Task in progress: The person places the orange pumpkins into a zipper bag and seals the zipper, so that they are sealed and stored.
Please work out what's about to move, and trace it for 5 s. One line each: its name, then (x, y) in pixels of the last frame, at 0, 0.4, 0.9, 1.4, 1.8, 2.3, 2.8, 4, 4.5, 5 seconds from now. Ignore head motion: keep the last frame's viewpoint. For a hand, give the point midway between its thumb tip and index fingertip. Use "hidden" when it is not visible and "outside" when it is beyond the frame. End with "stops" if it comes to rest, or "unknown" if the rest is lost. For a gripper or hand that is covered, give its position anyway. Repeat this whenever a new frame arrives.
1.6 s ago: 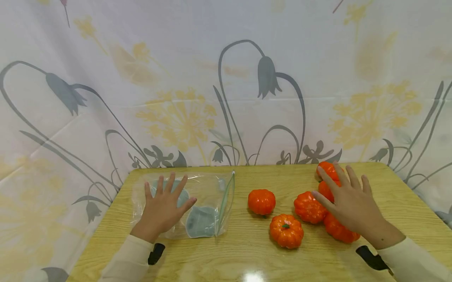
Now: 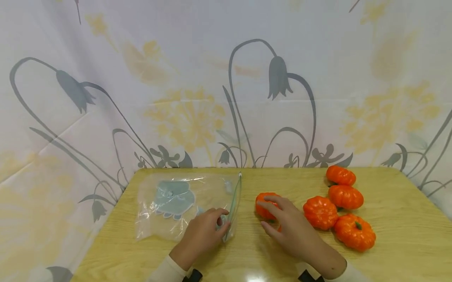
left hand: (232, 218) (235, 222) (237, 225) (237, 228) (237, 227) (238, 228) (235, 237) (234, 243) (234, 243) (231, 240)
right hand: (260, 213) (261, 215) (267, 210) (268, 213) (268, 215) (265, 215) (266, 215) (267, 212) (268, 210) (264, 205)

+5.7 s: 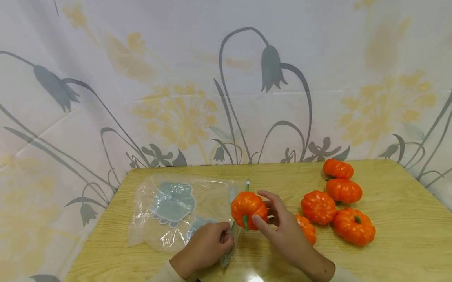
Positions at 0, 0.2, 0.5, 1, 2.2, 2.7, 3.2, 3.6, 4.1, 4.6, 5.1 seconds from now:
small orange pumpkin: (249, 210) (245, 213) (244, 215) (247, 215) (250, 215) (249, 217) (247, 220) (247, 220) (247, 217) (245, 216) (241, 216)
left hand: (231, 240) (231, 239) (232, 239) (231, 238) (230, 233) (233, 234) (238, 236) (242, 238) stops
right hand: (255, 202) (253, 204) (255, 203) (256, 203) (256, 204) (252, 212) (249, 216) (252, 215) stops

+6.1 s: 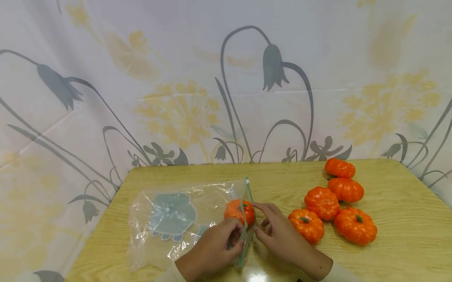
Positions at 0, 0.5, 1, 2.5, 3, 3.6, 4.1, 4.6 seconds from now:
small orange pumpkin: (306, 226) (306, 226) (306, 226) (305, 228) (303, 227) (297, 228) (292, 230) (291, 232)
right hand: (253, 215) (267, 229) (287, 217) (295, 224) (294, 225) (290, 227) (283, 229) (282, 233)

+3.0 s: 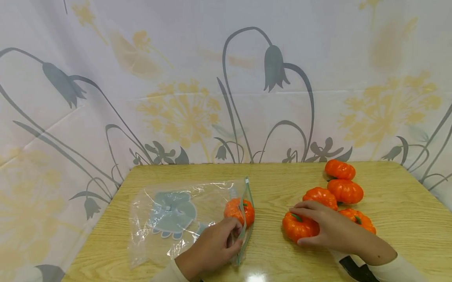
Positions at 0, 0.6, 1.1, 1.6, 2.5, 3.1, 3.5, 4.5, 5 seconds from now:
clear zipper bag with blue print: (188, 221) (188, 221) (188, 221) (190, 222) (200, 224) (203, 226) stops
small orange pumpkin: (300, 226) (295, 228) (290, 229) (288, 231) (285, 230) (281, 231) (280, 229) (276, 227) (273, 225)
left hand: (243, 238) (243, 238) (243, 238) (245, 239) (253, 249) (255, 251) (257, 253) stops
right hand: (293, 225) (288, 227) (281, 229) (280, 233) (276, 232) (278, 230) (275, 231) (275, 227) (277, 226)

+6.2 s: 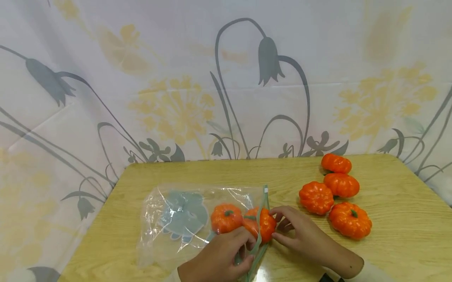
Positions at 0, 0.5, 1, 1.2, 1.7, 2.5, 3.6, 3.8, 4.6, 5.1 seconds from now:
clear zipper bag with blue print: (201, 223) (200, 223) (197, 223) (198, 224) (196, 223) (195, 222) (192, 217) stops
small orange pumpkin: (259, 226) (255, 227) (251, 225) (249, 223) (235, 214) stops
small orange pumpkin: (316, 197) (316, 197) (316, 197) (316, 197) (316, 197) (316, 197) (315, 197) (316, 199) (307, 199) (299, 200)
left hand: (254, 252) (254, 251) (254, 250) (254, 251) (253, 249) (254, 250) (245, 242) stops
right hand: (271, 223) (269, 224) (269, 227) (268, 228) (273, 222) (293, 200) (309, 195) (309, 198) (300, 193) (294, 196)

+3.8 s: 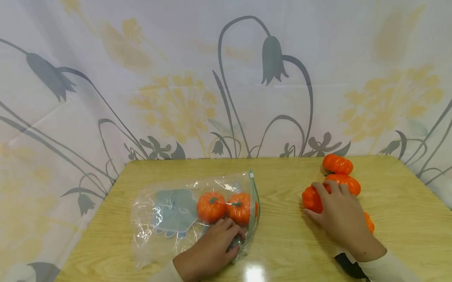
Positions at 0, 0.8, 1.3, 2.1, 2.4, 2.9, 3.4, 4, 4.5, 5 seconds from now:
small orange pumpkin: (317, 200) (308, 199) (300, 200) (272, 197) (268, 199) (267, 204) (267, 201) (269, 202) (268, 205) (264, 209)
right hand: (310, 198) (301, 193) (295, 196) (271, 193) (269, 196) (268, 197) (268, 195) (271, 197) (269, 201) (267, 203)

